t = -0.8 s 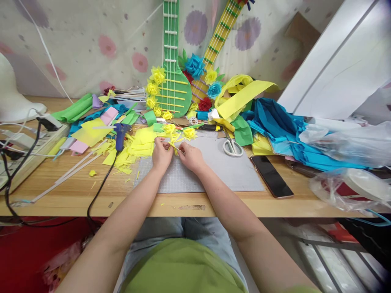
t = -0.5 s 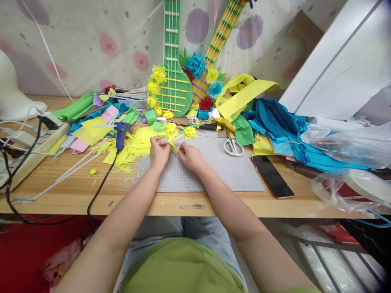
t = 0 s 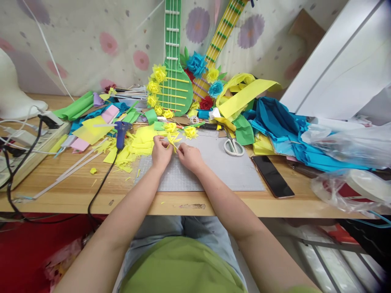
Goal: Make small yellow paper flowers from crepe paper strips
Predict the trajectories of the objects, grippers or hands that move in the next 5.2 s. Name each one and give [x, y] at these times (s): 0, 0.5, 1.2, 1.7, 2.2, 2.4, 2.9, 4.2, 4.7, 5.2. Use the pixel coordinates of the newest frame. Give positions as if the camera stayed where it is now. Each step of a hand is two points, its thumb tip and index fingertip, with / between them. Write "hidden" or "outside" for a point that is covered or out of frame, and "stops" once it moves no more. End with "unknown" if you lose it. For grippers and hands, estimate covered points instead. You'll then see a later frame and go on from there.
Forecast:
small yellow crepe paper strip: [173, 142] [172, 142] [171, 143] [173, 142] [178, 144] [180, 145] [180, 144] [180, 139] [180, 142] [180, 143]
thin white stick: [178, 148] [177, 148] [175, 148] [181, 146] [188, 143] [190, 140] [190, 143] [212, 158] stops
left hand: [171, 146]/[164, 138] [171, 146]/[164, 139] [167, 144]/[161, 138] [171, 145]/[165, 138] [174, 147]/[171, 141] [176, 148]/[174, 142] [173, 148]/[176, 140] [177, 149]/[171, 138] [178, 148]/[174, 138] [178, 148]/[175, 138]
right hand: [178, 151]/[179, 151] [178, 149]/[178, 150] [176, 152]/[176, 152] [179, 149]/[181, 148] [188, 148]/[185, 147] [190, 147]/[187, 146] [188, 148]/[186, 148] [183, 147]/[179, 147] stops

